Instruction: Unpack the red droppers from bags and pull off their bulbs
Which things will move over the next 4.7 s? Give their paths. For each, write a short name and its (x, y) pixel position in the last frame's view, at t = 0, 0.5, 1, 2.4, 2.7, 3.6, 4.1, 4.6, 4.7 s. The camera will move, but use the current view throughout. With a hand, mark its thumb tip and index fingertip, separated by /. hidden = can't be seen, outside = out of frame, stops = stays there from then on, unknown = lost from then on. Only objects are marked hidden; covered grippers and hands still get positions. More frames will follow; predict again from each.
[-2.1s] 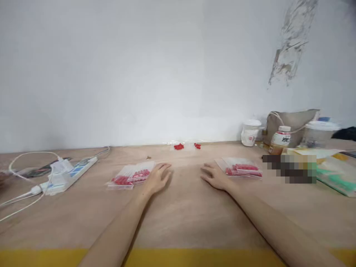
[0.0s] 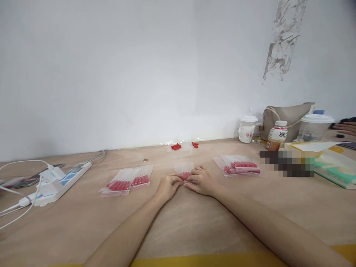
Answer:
left hand: (183, 181)/(185, 184) (181, 181)/(185, 180) (180, 179)/(180, 182) (185, 182)/(185, 184) (193, 189)/(196, 185) (180, 180)/(183, 177) (180, 178)/(182, 177) (181, 183)/(184, 178) (182, 183)/(184, 178)
right hand: (187, 184)/(188, 183) (190, 177)/(190, 180) (192, 179)/(192, 182) (192, 177)/(192, 177) (194, 173)/(192, 174) (198, 181)/(194, 175) (195, 183)/(195, 179) (195, 185)/(195, 179) (196, 185)/(196, 180)

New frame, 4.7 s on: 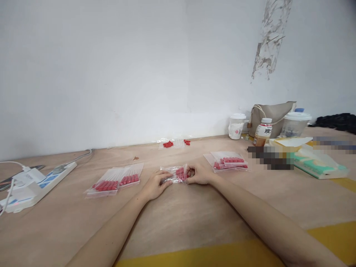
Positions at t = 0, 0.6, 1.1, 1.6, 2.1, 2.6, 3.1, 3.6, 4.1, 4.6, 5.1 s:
clear zip bag: (175, 174) (171, 174) (171, 173) (171, 174) (174, 179) (176, 180) (178, 180) (177, 177) (177, 177) (177, 178) (179, 182)
red-bulb droppers: hidden (188, 172) (204, 158) (198, 163) stops
red-bulb droppers: hidden hidden hidden hidden hidden hidden hidden (199, 159) (207, 162) (205, 162) (207, 165)
left hand: (172, 181)/(174, 175) (165, 179)/(166, 173) (165, 176)/(168, 171) (166, 176)/(168, 170) (170, 179)/(173, 176) (175, 183)/(177, 177) (174, 182)/(175, 175) (173, 181)/(173, 174) (172, 180)/(171, 174) (171, 177)/(172, 172) (176, 187)/(181, 177)
right hand: (186, 182)/(186, 178) (194, 173)/(193, 168) (206, 160)/(202, 158) (203, 171)/(197, 170) (191, 177)/(190, 179) (186, 183)/(186, 179) (187, 182)/(186, 180) (209, 156)/(207, 152) (210, 166)/(204, 165) (203, 166)/(202, 166) (185, 180)/(188, 181)

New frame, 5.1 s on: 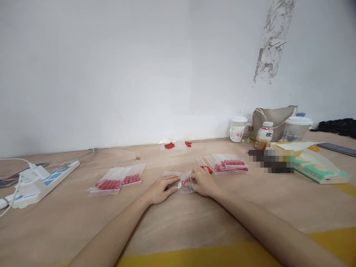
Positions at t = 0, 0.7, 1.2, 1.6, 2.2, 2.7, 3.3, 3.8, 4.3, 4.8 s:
clear zip bag: (181, 182) (168, 172) (159, 173) (148, 176) stops
clear zip bag: (133, 174) (133, 174) (133, 174) (133, 171) (137, 163) (177, 175) (181, 171) (180, 174) stops
red-bulb droppers: (183, 182) (207, 162) hidden hidden hidden hidden hidden hidden hidden hidden
left hand: (177, 187)/(182, 178) (168, 180)/(170, 172) (161, 175)/(161, 172) (145, 173)/(141, 166) (142, 158)/(146, 158) (184, 187)/(186, 177) (180, 182)/(183, 182) (181, 186)/(180, 187) (181, 189)/(179, 187) (180, 181)/(180, 185)
right hand: (186, 182)/(189, 183) (207, 163)/(207, 163) (203, 166)/(203, 168) (199, 172)/(199, 174) (199, 173)/(200, 176) (195, 183)/(194, 178) (188, 179)/(190, 181) (188, 183)/(186, 186) (186, 183)/(184, 185) (184, 184)/(182, 188)

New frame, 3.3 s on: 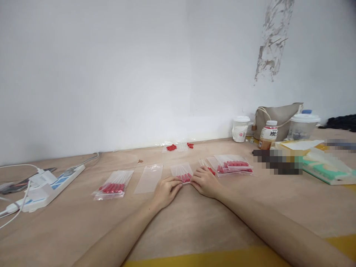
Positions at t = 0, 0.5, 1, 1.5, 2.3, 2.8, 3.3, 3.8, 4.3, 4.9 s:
clear zip bag: (182, 174) (181, 177) (180, 177) (180, 178) (180, 178) (186, 189) (185, 189) (184, 188) (181, 189) (180, 189)
left hand: (182, 185)/(185, 184) (183, 189)/(182, 189) (183, 191)/(181, 189) (182, 184)/(182, 188) (176, 180)/(178, 184) (183, 191)/(186, 182) (183, 195)/(184, 187) (181, 193)/(182, 187) (180, 191)/(180, 187) (178, 191)/(178, 187)
right hand: (191, 181)/(192, 183) (190, 185)/(188, 188) (188, 185)/(186, 187) (186, 187)/(184, 191) (183, 189)/(182, 192) (199, 192)/(197, 193) (196, 194)/(192, 186) (194, 191)/(194, 183) (193, 200)/(190, 188) (190, 193)/(188, 186)

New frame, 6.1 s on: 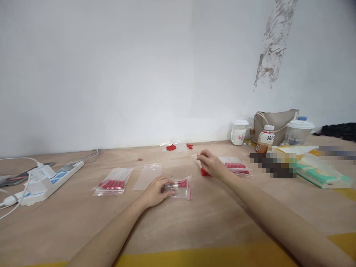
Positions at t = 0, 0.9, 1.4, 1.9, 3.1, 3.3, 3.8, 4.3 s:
clear zip bag: (178, 188) (179, 187) (184, 191) (188, 193) (185, 193) (186, 192) (186, 191) (179, 192)
red-bulb droppers: (200, 158) (195, 166) stops
red-bulb droppers: (179, 185) (179, 184) (183, 188) (188, 192) (191, 187) (192, 188) (195, 187) (205, 154)
left hand: (174, 192)/(175, 185) (175, 191)/(176, 184) (177, 193)/(179, 184) (181, 197)/(185, 185) (179, 202)/(185, 186) (179, 202)/(185, 187) (179, 203)/(184, 186) (174, 184)/(174, 184)
right hand: (202, 160)/(198, 161) (196, 175)/(195, 175) (195, 187)/(194, 186) (195, 196)/(198, 190) (193, 189)/(192, 186) (195, 190)/(195, 185) (202, 187)/(201, 184) (206, 157)/(203, 154)

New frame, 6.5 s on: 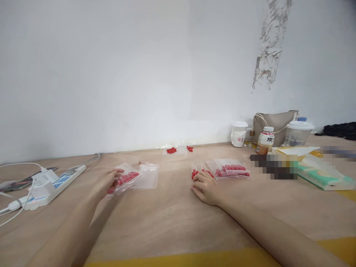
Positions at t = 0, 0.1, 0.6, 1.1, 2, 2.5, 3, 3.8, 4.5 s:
clear zip bag: (123, 178) (149, 180) (176, 189) (169, 185) (173, 185) (176, 182) (176, 182) (174, 182) (182, 197)
left hand: (122, 175)/(125, 172) (146, 176)/(147, 171) (175, 194)/(175, 189) (181, 192)/(184, 190) (184, 195)/(186, 188) (181, 191)/(184, 194) (182, 193)/(181, 194) (180, 187)/(182, 191) (180, 201)/(183, 186)
right hand: (193, 187)/(193, 189) (193, 187)/(193, 189) (192, 191)/(187, 189) (192, 188)/(185, 183) (185, 181)/(195, 192) unknown

